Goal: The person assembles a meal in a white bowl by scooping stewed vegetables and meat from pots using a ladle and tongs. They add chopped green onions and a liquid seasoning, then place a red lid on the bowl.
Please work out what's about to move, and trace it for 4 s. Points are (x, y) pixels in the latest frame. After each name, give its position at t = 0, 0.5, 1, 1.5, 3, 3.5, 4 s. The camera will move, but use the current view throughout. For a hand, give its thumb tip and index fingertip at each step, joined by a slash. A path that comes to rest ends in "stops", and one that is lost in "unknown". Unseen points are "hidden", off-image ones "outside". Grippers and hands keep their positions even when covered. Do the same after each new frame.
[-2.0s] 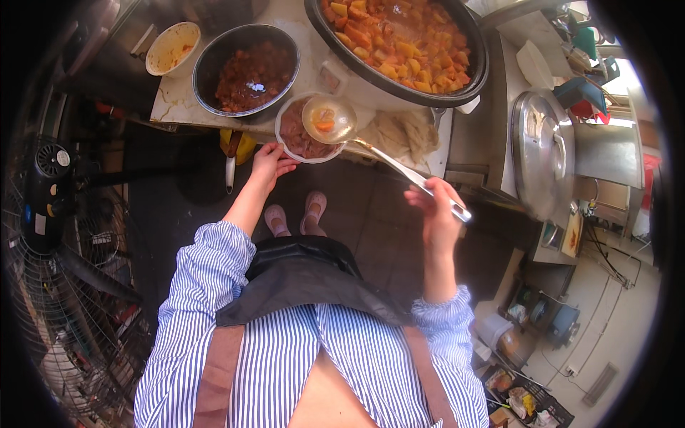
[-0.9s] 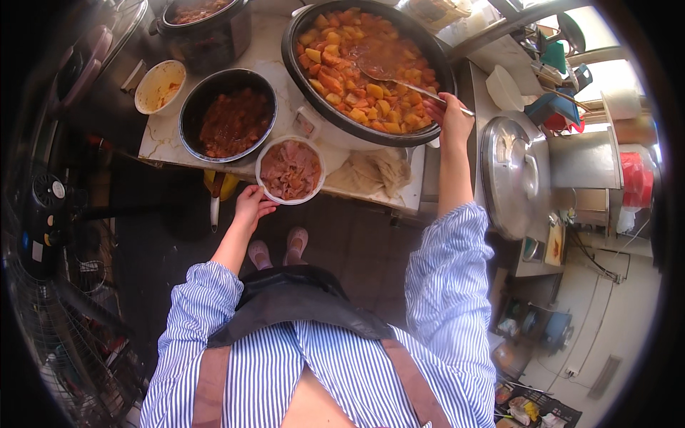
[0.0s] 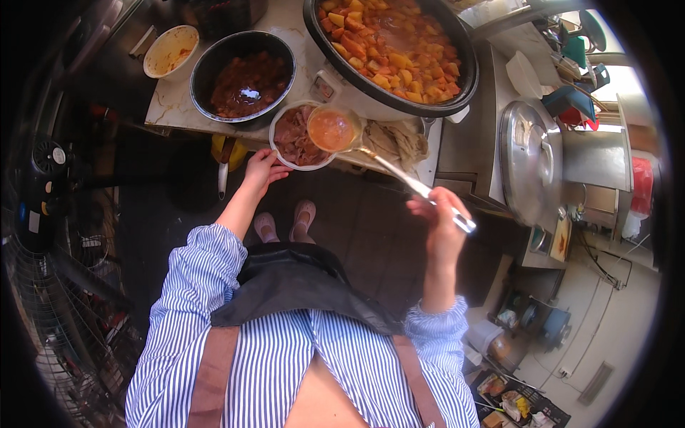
metal ladle: (364, 150) (362, 155) (354, 161) (428, 64) hidden hidden hidden
white bowl of sliced meat: (304, 136) (303, 136) (302, 137) (304, 137) (203, 338) (187, 403) (195, 425)
left hand: (275, 150)/(279, 152) (276, 150)/(280, 151) (276, 149)/(280, 151) (280, 146)/(283, 149) (226, 331)/(228, 327) (212, 390)/(212, 387) (212, 410)/(211, 408)
right hand: (442, 193)/(429, 190) (407, 197)/(399, 194) (413, 202)/(404, 199) (491, 114)/(475, 109) (199, 274)/(198, 275) (170, 365)/(175, 366) (183, 403)/(188, 404)

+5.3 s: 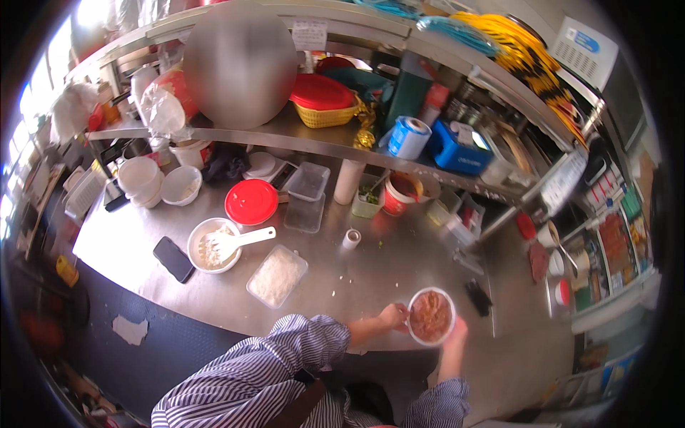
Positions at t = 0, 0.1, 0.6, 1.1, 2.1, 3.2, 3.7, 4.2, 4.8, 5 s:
paper order receipt: (309, 35) (309, 35) (309, 35) (305, 75) (503, 133) (492, 125) (509, 144) (532, 173) (478, 203) (406, 254)
left hand: (409, 314)/(407, 316) (410, 315)/(406, 319) (272, 290)/(279, 303) (255, 267)/(263, 276) (479, 114)/(484, 117) (481, 112)/(477, 115) (497, 119)/(505, 126) (517, 142)/(527, 156) (450, 187)/(457, 199) (390, 240)/(398, 247)
right hand: (457, 315)/(447, 308) (463, 311)/(459, 308) (364, 91)/(372, 70) (330, 102)/(330, 92) (487, 164)/(483, 160) (486, 146)/(483, 144) (495, 163)/(492, 165) (506, 188)/(501, 188) (465, 318)/(459, 317) (446, 331)/(440, 326)

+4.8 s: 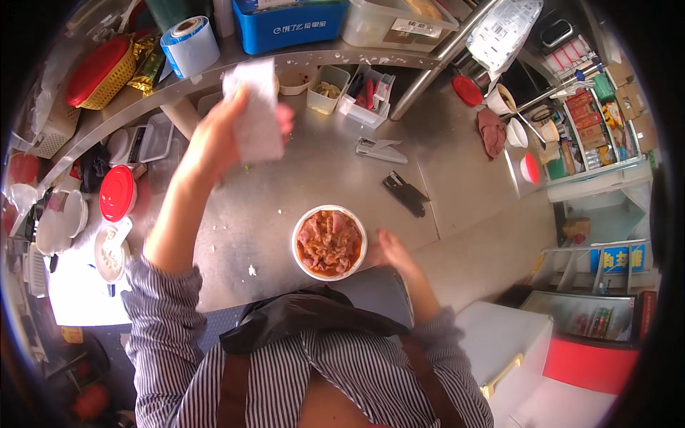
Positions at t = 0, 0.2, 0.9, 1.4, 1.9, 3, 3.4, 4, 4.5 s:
white bowl of sliced meat: (330, 243) (326, 244) (289, 166) (298, 166) stops
paper order receipt: (255, 110) (226, 203) (183, 191) (146, 201) (142, 200) (232, 207) (245, 201) (263, 190) (267, 191)
pinch of chopped green onions: hidden hidden hidden hidden hidden (293, 136) (279, 162) (297, 146) (297, 146)
left hand: (238, 92)/(270, 98) (214, 185)/(235, 184) (165, 183)/(187, 173) (130, 195)/(148, 177) (124, 196)/(141, 177) (222, 192)/(241, 192) (236, 188)/(252, 186) (244, 182)/(258, 178) (251, 183)/(263, 177)
right hand: (378, 230)/(373, 227) (360, 247)/(354, 240) (316, 157)/(320, 145) (231, 131)/(235, 117) (242, 124)/(244, 121) (289, 149)/(289, 138) (285, 160)/(280, 149) (326, 89)/(321, 83) (315, 95)/(312, 83)

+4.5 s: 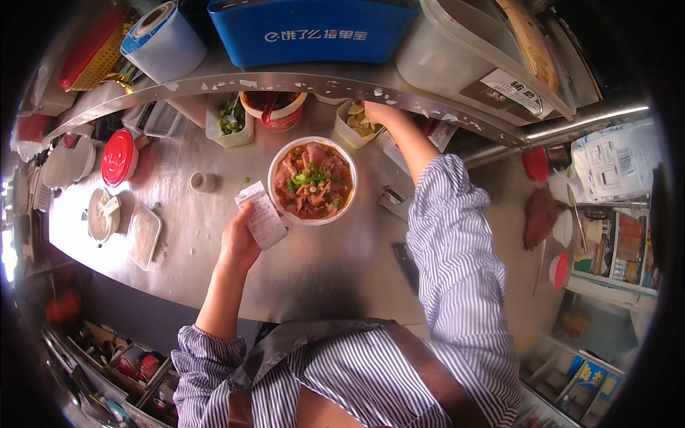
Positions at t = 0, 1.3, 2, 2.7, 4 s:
paper order receipt: (262, 215) (240, 236) (235, 230) (218, 223) (238, 226)
lime slice: hidden (335, 158) (322, 162) stops
left hand: (247, 202)/(265, 196) (246, 238)/(252, 218) (240, 230)/(249, 215) (229, 218)/(233, 216) (277, 242)/(269, 209)
right hand: (367, 107)/(368, 91) (325, 150)/(320, 146) (326, 149)/(311, 140) (375, 75)/(380, 73) (352, 205)/(365, 183)

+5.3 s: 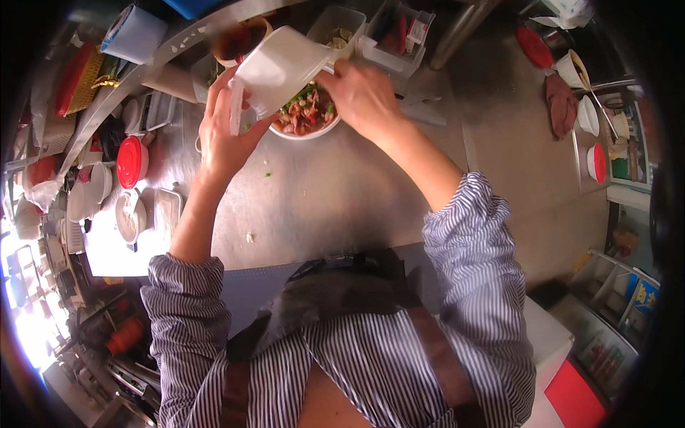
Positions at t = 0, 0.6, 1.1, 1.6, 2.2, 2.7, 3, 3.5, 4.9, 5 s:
paper order receipt: (236, 105) (267, 82) (215, 242) (203, 254) (170, 252) (165, 303) (156, 287) (189, 261) (208, 208) (213, 215)
white bowl of liquid seasoning: (280, 71) (333, 48) hidden hidden hidden hidden hidden hidden hidden hidden
white squeeze bottle: (171, 82) (171, 82) (171, 82) (171, 82) (171, 82) (195, 66) (159, 117) (314, 72) (337, 62) (351, 67)
left hand: (263, 114)/(237, 69) (291, 56)/(294, 64) (226, 228)/(230, 225) (215, 244)/(218, 244) (179, 253)/(182, 253) (167, 296)/(170, 295) (161, 280)/(163, 279) (202, 258)/(205, 257) (207, 206)/(204, 202) (215, 216)/(209, 211)
right hand: (336, 88)/(324, 78) (355, 22)/(362, 26) (356, 7)/(366, 8) (395, 186)/(374, 150) (211, 200)/(210, 201) (210, 53)/(187, 56) (178, 93)/(167, 99) (277, 92)/(306, 51) (320, 91)/(331, 54) (320, 97)/(330, 63)

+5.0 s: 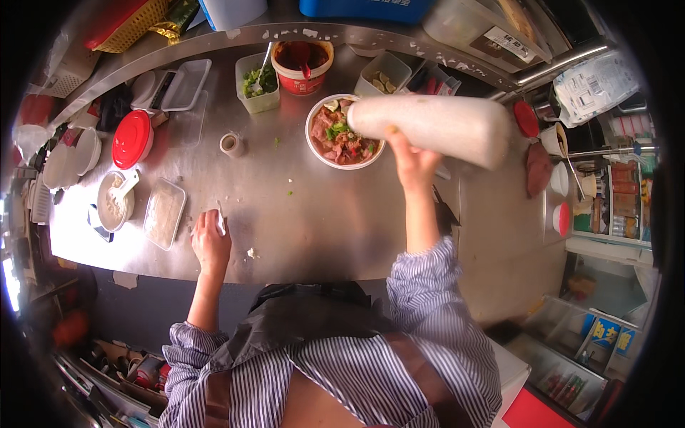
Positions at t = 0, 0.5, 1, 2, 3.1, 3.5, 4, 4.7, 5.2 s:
paper order receipt: (221, 221) (225, 240) (176, 259) (91, 197) (60, 213) (98, 311) (186, 355) (175, 266) (173, 250)
white squeeze bottle: (428, 126) (439, 122) (211, 157) (175, 106) (175, 106) (175, 106) hidden hidden hidden
left hand: (222, 222)/(216, 216) (230, 240)/(223, 236) (189, 259)/(174, 246) (98, 194)/(96, 189) (63, 208)/(59, 207) (104, 313)/(101, 310) (189, 355)/(190, 356) (178, 264)/(182, 266) (169, 245)/(175, 244)
right hand: (384, 138)/(400, 112) (407, 127)/(422, 110) (220, 128)/(209, 140) (121, 103)/(114, 100) (74, 156)/(76, 152) (175, 340)/(177, 344) (193, 315)/(198, 300) (186, 222)/(192, 224) (186, 220)/(190, 219)

